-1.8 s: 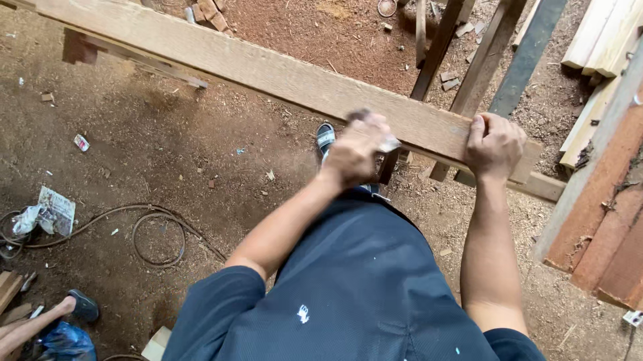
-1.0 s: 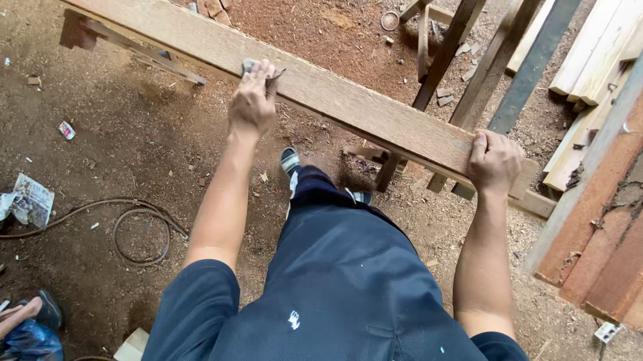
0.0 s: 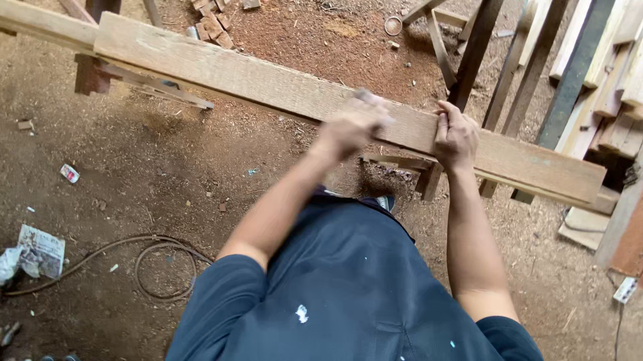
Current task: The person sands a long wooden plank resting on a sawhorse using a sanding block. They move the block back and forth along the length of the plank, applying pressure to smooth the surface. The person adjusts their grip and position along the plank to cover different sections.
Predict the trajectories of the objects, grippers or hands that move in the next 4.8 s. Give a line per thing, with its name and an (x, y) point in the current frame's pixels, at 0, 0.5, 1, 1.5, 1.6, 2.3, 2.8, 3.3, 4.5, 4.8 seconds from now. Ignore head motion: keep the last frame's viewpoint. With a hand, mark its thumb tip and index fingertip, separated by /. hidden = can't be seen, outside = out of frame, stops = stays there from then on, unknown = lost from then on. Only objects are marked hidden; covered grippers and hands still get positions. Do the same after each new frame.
folded gray-brown sandpaper pad: (373, 108) (392, 121) (405, 125) (383, 125) (313, 105) (340, 100) (356, 96) (343, 98) (253, 80) (219, 69)
left hand: (375, 119)/(389, 123) (383, 132)/(396, 127) (391, 132)/(399, 124) (372, 128)/(375, 126) (325, 110)/(326, 106) (342, 107)/(340, 108) (354, 116)/(358, 108) (332, 94)/(330, 96) (254, 87)/(263, 77) (227, 78)/(235, 63)
right hand: (443, 112)/(440, 103) (449, 118)/(445, 110) (449, 118)/(447, 110) (417, 114)/(422, 95) (402, 119)/(408, 98) (408, 123)/(413, 101) (411, 123)/(415, 100) (410, 118)/(414, 95) (319, 81)/(322, 60) (319, 80)/(320, 62)

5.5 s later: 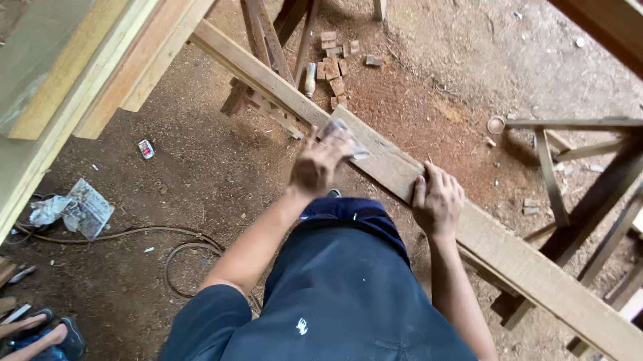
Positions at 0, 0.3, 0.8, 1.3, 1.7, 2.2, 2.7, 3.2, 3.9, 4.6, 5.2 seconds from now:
folded gray-brown sandpaper pad: (343, 138) (369, 164) (355, 146) (341, 131) (341, 125) (351, 129) (388, 163) (394, 150) (405, 166) (372, 127) (383, 137)
left hand: (355, 155)/(362, 147) (359, 163)/(378, 163) (368, 153)/(377, 156) (360, 154)/(368, 141) (353, 141)/(361, 137) (364, 144)/(373, 142) (378, 160)/(382, 161) (384, 153)/(398, 157) (394, 164)/(405, 165) (383, 141)/(393, 141) (386, 143)/(397, 145)
right hand: (422, 176)/(429, 160) (420, 177)/(426, 163) (431, 180)/(430, 171) (428, 180)/(431, 172) (430, 179)/(435, 170) (431, 178)/(433, 167) (434, 171)/(439, 160) (434, 171)/(435, 163) (434, 170)/(435, 162) stops

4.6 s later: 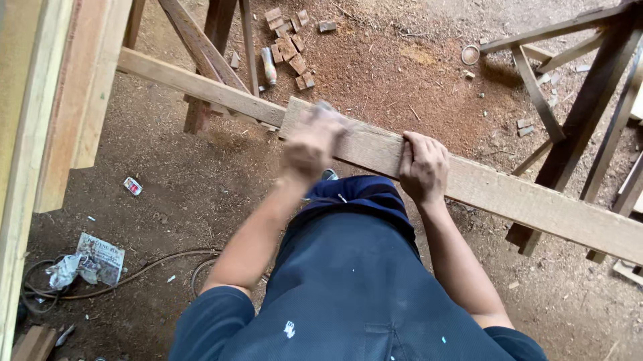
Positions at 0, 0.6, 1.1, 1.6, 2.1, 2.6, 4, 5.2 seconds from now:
folded gray-brown sandpaper pad: (330, 119) (344, 126) (359, 144) (339, 120) (367, 144) (323, 109) (377, 144) (385, 131)
left hand: (346, 132)/(356, 128) (349, 132)/(362, 131) (352, 137)/(359, 137) (343, 139)/(357, 129) (362, 146)/(372, 141) (330, 119)/(342, 112) (378, 165)/(383, 144) (341, 91)/(334, 98)
right hand: (407, 141)/(407, 131) (405, 140)/(406, 131) (404, 142)/(406, 130) (404, 144)/(408, 131) (404, 143)/(406, 132) (403, 144)/(407, 132) (403, 161)/(406, 138) (379, 138)/(382, 119)

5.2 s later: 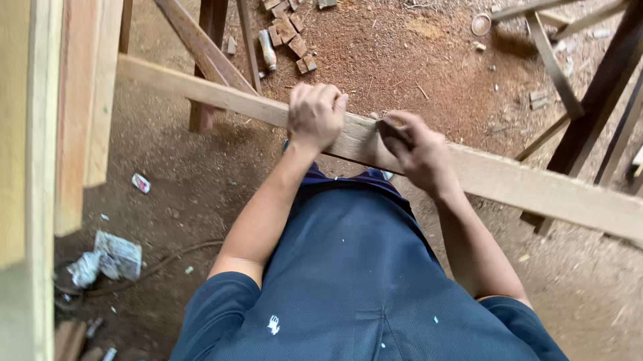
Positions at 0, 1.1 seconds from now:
folded gray-brown sandpaper pad: (394, 133) (357, 122)
left hand: (346, 92)/(338, 98) (323, 98)/(322, 88)
right hand: (388, 140)/(391, 120) (347, 145)/(362, 125)

